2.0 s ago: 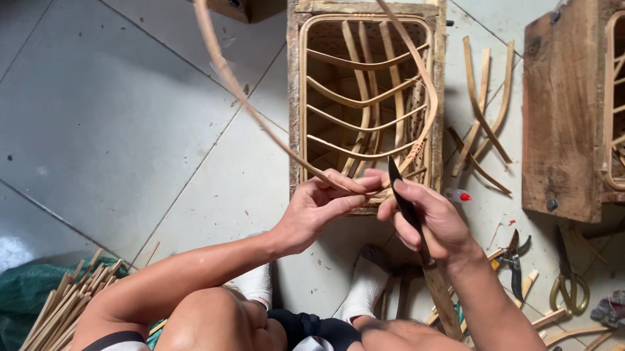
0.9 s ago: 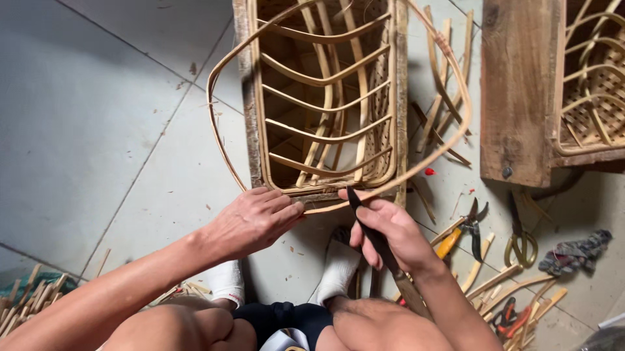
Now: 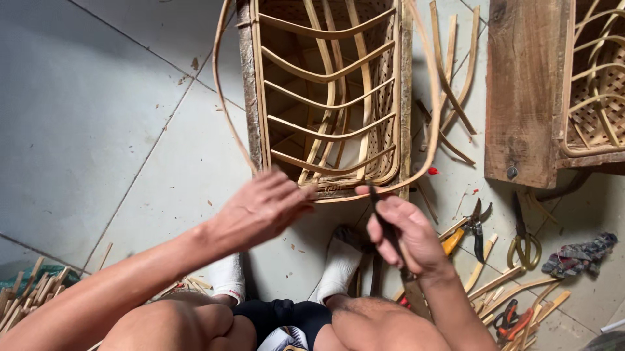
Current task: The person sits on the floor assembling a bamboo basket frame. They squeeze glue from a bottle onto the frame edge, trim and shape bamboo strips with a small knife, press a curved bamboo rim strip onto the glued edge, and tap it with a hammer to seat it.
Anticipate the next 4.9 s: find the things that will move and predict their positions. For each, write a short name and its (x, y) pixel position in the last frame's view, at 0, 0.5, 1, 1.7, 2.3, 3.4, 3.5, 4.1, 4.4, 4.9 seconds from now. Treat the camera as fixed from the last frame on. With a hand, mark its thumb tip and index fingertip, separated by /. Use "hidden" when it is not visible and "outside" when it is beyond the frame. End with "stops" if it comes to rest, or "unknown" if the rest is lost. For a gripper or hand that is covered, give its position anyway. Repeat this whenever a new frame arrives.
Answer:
bent bamboo hoop: (326, 83) (318, 78) (322, 96) outside (217, 72) (239, 89) (235, 87) (241, 96) (245, 100) (200, 106)
knife with wooden handle: (400, 261) (436, 264) (420, 255) (402, 245) (353, 189) (397, 228) (393, 226) (386, 243) (381, 250) (369, 265)
left hand: (302, 211)/(310, 184) (274, 174)/(286, 159) (275, 200)/(274, 183) (224, 134)/(215, 115) (263, 180)/(275, 165) (235, 208)/(235, 196) (233, 208)/(234, 196) (243, 213)/(242, 206) (291, 207)/(296, 194) (293, 218)/(297, 205)
right hand: (386, 204)/(363, 191) (427, 202)/(407, 183) (410, 191)/(389, 175) (389, 200)/(360, 192) (331, 117)/(312, 122) (363, 163)/(347, 150) (359, 165)/(344, 151) (351, 184)/(337, 169) (341, 196)/(327, 182) (323, 222)/(311, 202)

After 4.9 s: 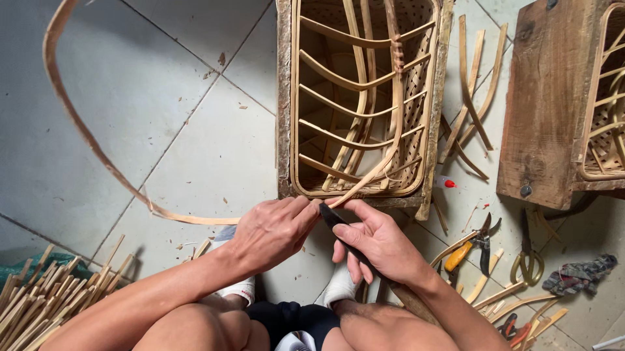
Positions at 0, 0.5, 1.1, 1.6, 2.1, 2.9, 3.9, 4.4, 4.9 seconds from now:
bent bamboo hoop: (225, 102) (236, 101) (193, 103) (235, 137) (277, 133) (233, 131) (185, 113) (167, 119) (165, 122)
knife with wooden handle: (383, 273) (379, 282) (386, 279) (399, 249) (386, 248) (364, 261) (355, 269) (358, 288) (361, 290)
left hand: (309, 221)/(314, 209) (299, 234)/(305, 217) (272, 248)/(281, 232) (237, 246)/(247, 234) (226, 249)/(245, 210) (291, 217)/(298, 203) (265, 239)/(277, 212) (254, 255)/(268, 227) (245, 271)/(265, 234)
right hand: (339, 227)/(327, 206) (335, 236)/(318, 223) (346, 234)/(330, 215) (365, 188)/(352, 172) (345, 190)/(336, 197) (312, 214)/(302, 198) (306, 229)/(292, 226) (310, 247)/(292, 229) (313, 250)/(293, 238)

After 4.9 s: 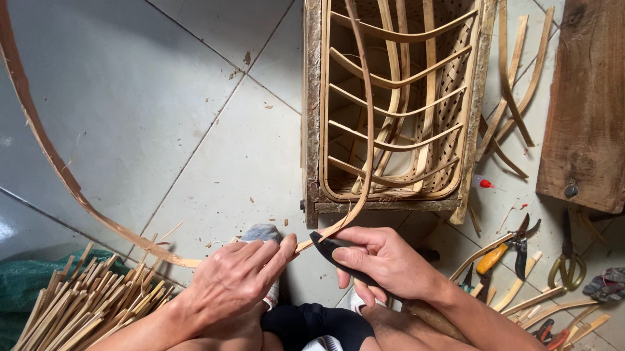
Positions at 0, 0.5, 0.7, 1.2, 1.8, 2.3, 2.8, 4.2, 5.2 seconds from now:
bent bamboo hoop: (190, 122) (187, 122) (197, 117) (199, 103) (266, 100) (173, 97) (266, 133) (324, 86) (330, 98)
knife with wooden handle: (393, 296) (407, 291) (412, 290) (492, 269) (488, 262) (488, 262) (488, 262) (469, 233) (453, 324)
left hand: (271, 271)/(290, 234) (261, 270)/(281, 236) (267, 262)/(281, 235) (274, 218)/(271, 207) (300, 230)/(299, 215) (247, 226)/(244, 214) (267, 263)/(263, 243) (334, 194)/(350, 178) (332, 234)/(354, 212)
right hand: (340, 252)/(318, 238) (358, 242)/(339, 230) (358, 237)/(338, 229) (487, 221)/(477, 219) (362, 227)/(363, 215) (453, 230)/(438, 221) (359, 190)/(344, 185) (463, 221)/(466, 219) (414, 256)/(405, 220)

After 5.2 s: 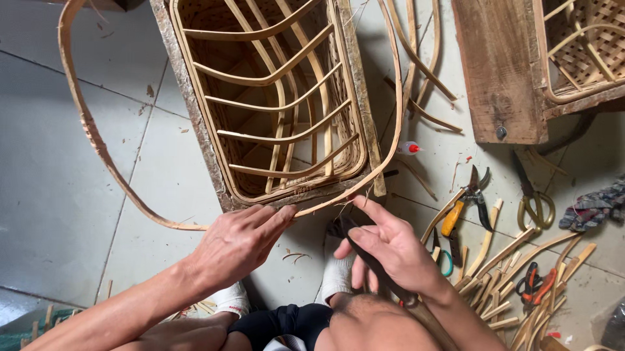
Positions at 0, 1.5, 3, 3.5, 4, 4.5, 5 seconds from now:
bent bamboo hoop: (232, 102) (200, 113) (213, 106) (223, 111) (27, 191) (63, 199) (63, 199)
knife with wooden handle: (402, 291) (389, 290) (415, 263) (423, 202) stops
short bamboo sliver: hidden hidden hidden hidden (295, 203) (283, 190) (289, 190)
left hand: (275, 232)/(290, 206) (307, 244)/(308, 222) (279, 224)/(275, 219) (284, 235)/(271, 228) (130, 219)/(113, 208) (272, 228)/(274, 211) (273, 235)/(289, 210)
right hand: (358, 233)/(348, 200) (335, 245)/(322, 212) (393, 220)/(387, 205) (358, 213)/(351, 202) (313, 210)/(306, 201) (302, 195)/(295, 189) (299, 197)/(297, 189)

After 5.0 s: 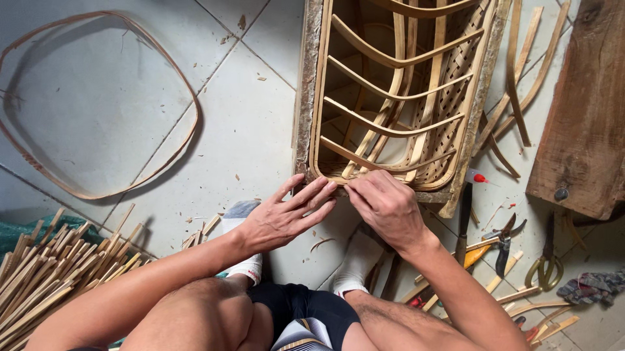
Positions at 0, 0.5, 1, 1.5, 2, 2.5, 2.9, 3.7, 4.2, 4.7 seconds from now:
glue bottle with red cap: (475, 176) (475, 176) (475, 176) (475, 176) (475, 176) (475, 176) (476, 179) (395, 191) (386, 189) (379, 189)
short bamboo sliver: (340, 180) (352, 182) (354, 183) (360, 183) (348, 187) (343, 187) (341, 182) (349, 180) stops
left hand: (304, 217)/(331, 200) (320, 211)/(346, 183) (319, 208)/(347, 182) (318, 207)/(347, 182) (310, 210)/(338, 187) (305, 209)/(334, 189) (304, 206)/(331, 184) (321, 204)/(346, 185) (325, 201)/(354, 183) (328, 199)/(357, 182)
right hand: (351, 191)/(353, 184) (371, 193)/(367, 183) (367, 190)/(366, 182) (370, 194)/(371, 186) (356, 192)/(354, 184) (487, 203)/(509, 192) (465, 156)/(480, 150) (405, 207)/(405, 177) (400, 202)/(396, 176) (396, 203)/(392, 177)

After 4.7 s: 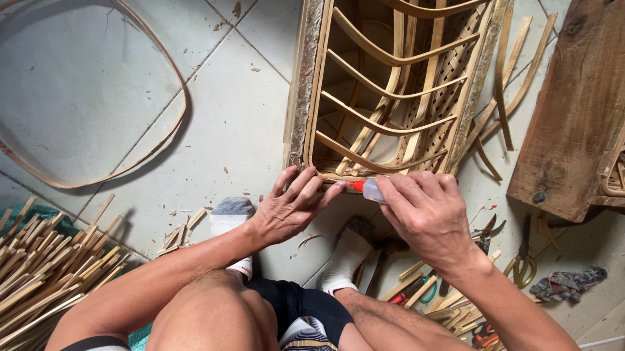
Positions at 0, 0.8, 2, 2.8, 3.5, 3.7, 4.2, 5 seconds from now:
glue bottle with red cap: (371, 188) (392, 191) (404, 207) (392, 199) (368, 196) (363, 193) (363, 195) (397, 198)
left hand: (317, 196)/(348, 180) (318, 202)/(343, 181) (311, 203)/(342, 183) (321, 181)/(337, 176) (283, 175)/(268, 177) (297, 176)/(275, 176) (309, 176)/(280, 173) (316, 178)/(312, 174)
right hand: (385, 202)/(383, 176) (399, 204)/(398, 178) (402, 217)/(411, 194) (394, 209)/(400, 187) (371, 205)/(374, 184) (369, 202)/(371, 181) (366, 203)/(369, 180) (396, 210)/(401, 187)

